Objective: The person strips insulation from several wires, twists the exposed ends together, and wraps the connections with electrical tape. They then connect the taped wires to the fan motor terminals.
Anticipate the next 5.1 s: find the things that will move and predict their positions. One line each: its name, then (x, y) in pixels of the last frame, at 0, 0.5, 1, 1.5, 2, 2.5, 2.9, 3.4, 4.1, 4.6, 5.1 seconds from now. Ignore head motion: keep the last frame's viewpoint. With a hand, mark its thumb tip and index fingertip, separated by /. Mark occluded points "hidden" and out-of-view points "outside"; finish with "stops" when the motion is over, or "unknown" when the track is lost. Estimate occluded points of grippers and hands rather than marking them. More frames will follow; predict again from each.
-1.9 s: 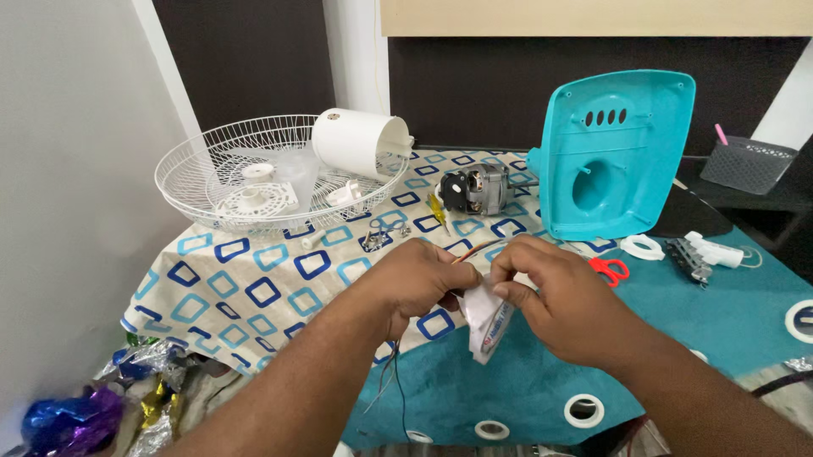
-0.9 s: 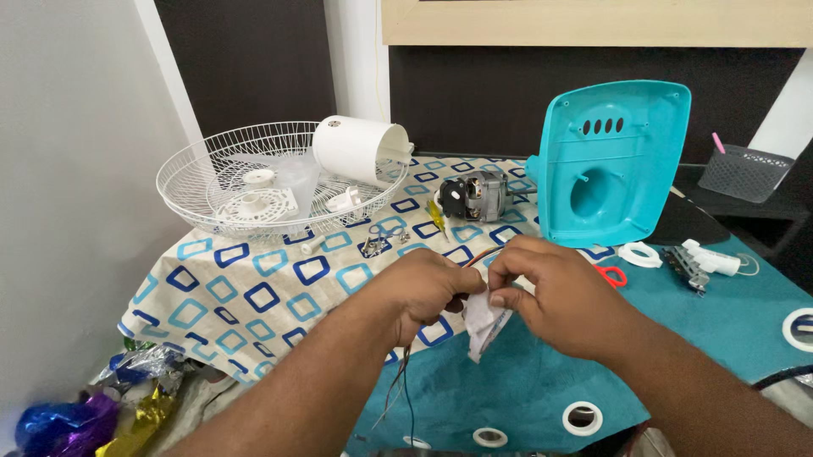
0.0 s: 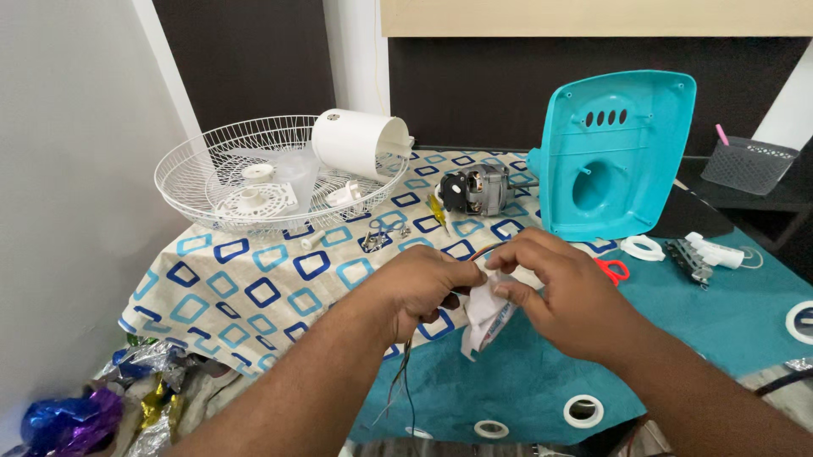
bundle of colored wires: (420, 307) (430, 308) (424, 302) (439, 298) (455, 283) (478, 281) (472, 279) (477, 282) (468, 264) (459, 265) (445, 261)
roll of clear tape: (489, 317) (501, 322) (495, 303) (498, 302) (492, 262) (493, 253) (491, 260) (499, 270) (493, 238) (487, 235) (476, 235)
left hand: (481, 276)/(475, 292) (488, 276)/(476, 291) (464, 263)/(468, 278) (488, 268)/(473, 284) (493, 266)/(496, 277) (512, 278)/(522, 287) (505, 276)/(511, 286) (503, 283)/(498, 296) (500, 239)/(503, 252) (482, 235)/(490, 242) (476, 237)/(486, 236)
right hand: (495, 290)/(496, 272) (498, 289)/(500, 279) (521, 264)/(524, 264) (500, 277)/(506, 271) (502, 276)/(500, 297) (513, 275)/(508, 297) (513, 273)/(509, 299) (511, 275)/(511, 302) (511, 265)/(518, 246) (518, 259)/(526, 234) (502, 280)/(507, 252)

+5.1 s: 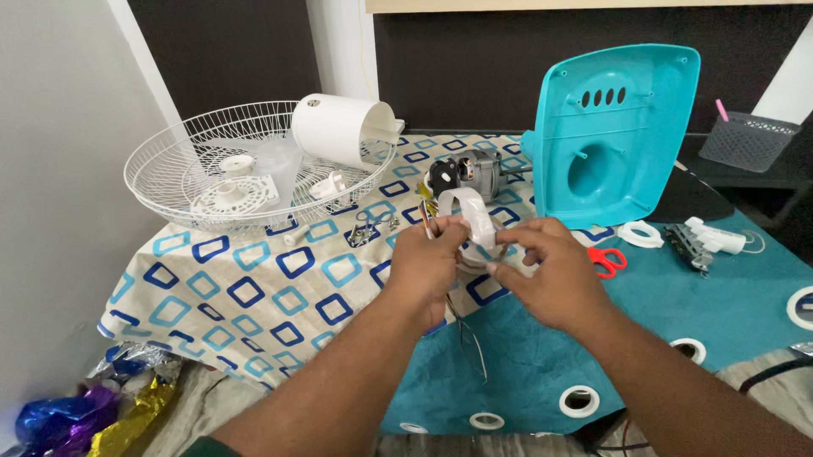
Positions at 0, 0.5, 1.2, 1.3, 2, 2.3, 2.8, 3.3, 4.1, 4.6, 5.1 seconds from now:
bundle of colored wires: (434, 254) (386, 274) (352, 280) (370, 278) (434, 282) (439, 277) (445, 264) (454, 273) (443, 269) (441, 259) (448, 259)
roll of clear tape: (466, 226) (496, 238) stops
crumpled white and clear tape strip: (473, 213) (425, 218) (382, 229) (408, 239) (485, 266) (490, 267) (496, 270) (482, 269) (486, 267) (484, 266) (480, 261)
left hand: (467, 227)/(477, 227) (394, 222)/(391, 233) (358, 226)/(356, 236) (391, 236)/(388, 249) (481, 275)/(482, 265) (485, 277)/(467, 255) (496, 279)/(463, 251) (487, 290)/(460, 252) (485, 285)/(467, 259) (481, 273)/(447, 243) (480, 271)/(441, 245)
right hand: (495, 272)/(499, 243) (497, 271)/(508, 256) (496, 273)/(515, 232) (496, 275)/(515, 224) (502, 267)/(501, 259) (505, 278)/(500, 275) (505, 276)/(497, 286) (505, 273)/(495, 293) (490, 281)/(495, 300) (497, 264)/(488, 290) (486, 282)/(476, 300)

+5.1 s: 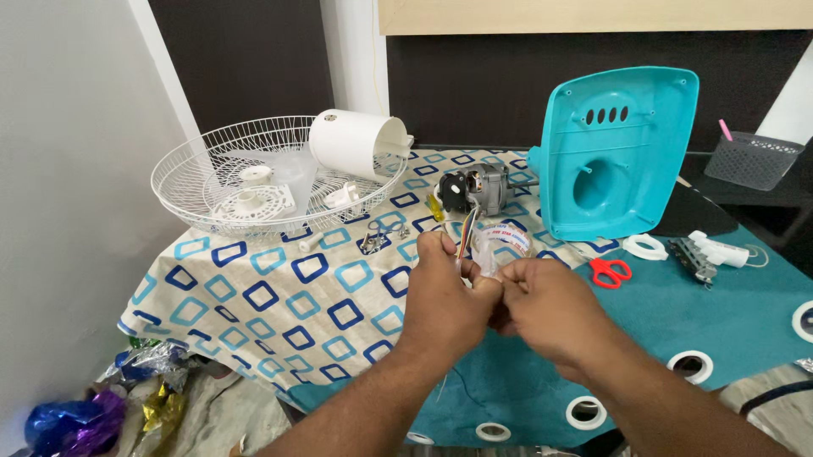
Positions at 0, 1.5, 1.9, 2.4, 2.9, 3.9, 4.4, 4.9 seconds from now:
bundle of colored wires: (459, 264) (467, 273) (473, 273) (471, 267) (454, 267) (460, 288) (465, 287) (478, 272)
crumpled white and clear tape strip: (489, 267) (490, 270) (491, 268) (499, 273) (492, 279) (503, 293) (500, 299) (511, 276)
left hand: (489, 276)/(452, 250) (475, 269)/(464, 276) (484, 266)/(476, 272) (482, 269)/(466, 266) (463, 276)/(459, 259) (500, 302)/(479, 306) (505, 298)/(492, 305) (507, 275)/(502, 289)
right hand: (495, 287)/(485, 305) (497, 280)/(504, 301) (496, 261)/(491, 305) (511, 277)/(528, 296) (508, 282)/(495, 279) (541, 252)/(524, 273) (527, 271)/(521, 288) (610, 265)/(606, 252)

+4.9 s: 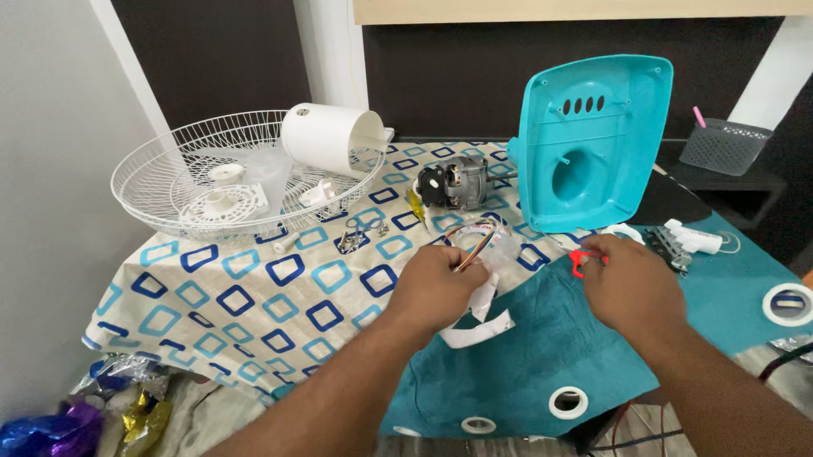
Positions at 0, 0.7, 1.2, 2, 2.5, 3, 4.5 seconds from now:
bundle of colored wires: (457, 268) (497, 231) (501, 227) (507, 227) (510, 227) (464, 208) (481, 258)
roll of clear tape: (476, 241) (476, 241) (476, 241) (476, 241) (476, 241) (476, 241) (492, 234)
red-handled scissors: (578, 259) (593, 274) (586, 290) (579, 272) (576, 264) (567, 280) (582, 248)
crumpled white and clear tape strip: (490, 270) (529, 252) (530, 250) (531, 255) (534, 262) (486, 236) (503, 159)
left hand: (486, 270)/(482, 284) (519, 245)/(508, 247) (525, 236)/(516, 239) (531, 240)/(523, 244) (538, 247)/(528, 250) (485, 212)/(481, 212) (490, 272)/(485, 259)
right hand: (588, 256)/(584, 243) (599, 288)/(588, 271) (583, 299)/(570, 289) (573, 285)/(564, 281) (568, 273)/(561, 277) (552, 289)/(565, 292) (571, 259)/(578, 258)

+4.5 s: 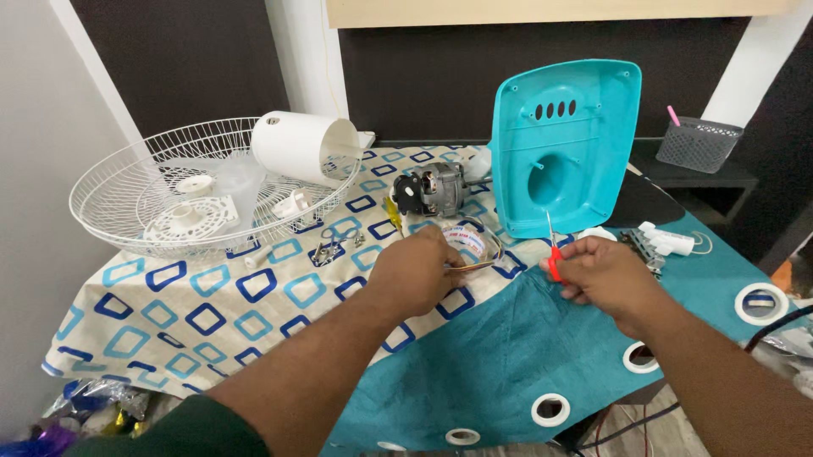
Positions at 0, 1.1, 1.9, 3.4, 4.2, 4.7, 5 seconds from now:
bundle of colored wires: (457, 268) (397, 227) (457, 277) (451, 244) (473, 248) (474, 236) (478, 230)
roll of clear tape: (465, 245) (422, 170) (390, 172) stops
red-handled scissors: (555, 256) (559, 258) (564, 261) hidden (578, 281) stops
left hand: (466, 282)/(461, 269) (442, 174)/(434, 173) (464, 290)/(458, 274) (453, 236)/(461, 245) (473, 252)/(470, 248) (469, 244)/(470, 249) (473, 229)/(483, 244)
right hand: (548, 265)/(555, 263) (559, 254)/(556, 267) (557, 263)/(559, 266) (503, 245)/(497, 245) (483, 231)/(475, 245) (486, 224)/(469, 215) (500, 211)/(476, 200)

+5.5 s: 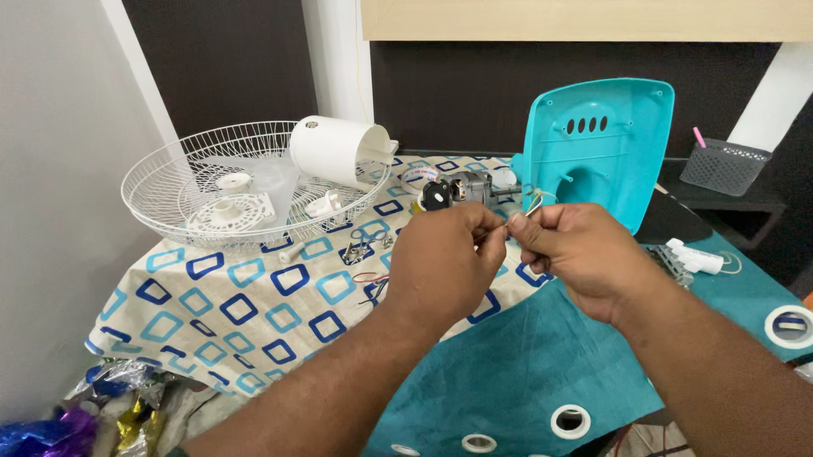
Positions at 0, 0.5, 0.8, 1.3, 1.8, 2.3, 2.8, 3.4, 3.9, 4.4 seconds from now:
bundle of colored wires: (506, 231) (504, 238) (501, 235) (498, 238) (501, 244) (472, 254) (457, 236) (441, 221) (429, 253) (425, 240)
left hand: (501, 234)/(495, 233) (505, 237)/(503, 257) (503, 238)/(502, 249) (500, 237)/(500, 246) (501, 249)/(504, 262) (472, 221)/(490, 232) (447, 185)/(455, 191) (433, 175)/(420, 179) (421, 242)/(418, 229) (514, 281)/(512, 272)
right hand: (513, 216)/(513, 243) (515, 237)/(503, 236) (510, 230)/(506, 240) (514, 233)/(502, 239) (511, 239)/(503, 244) (508, 227)/(471, 241) (482, 280)/(459, 299) (474, 278)/(455, 290) (449, 299)/(452, 327) (577, 272)/(590, 261)

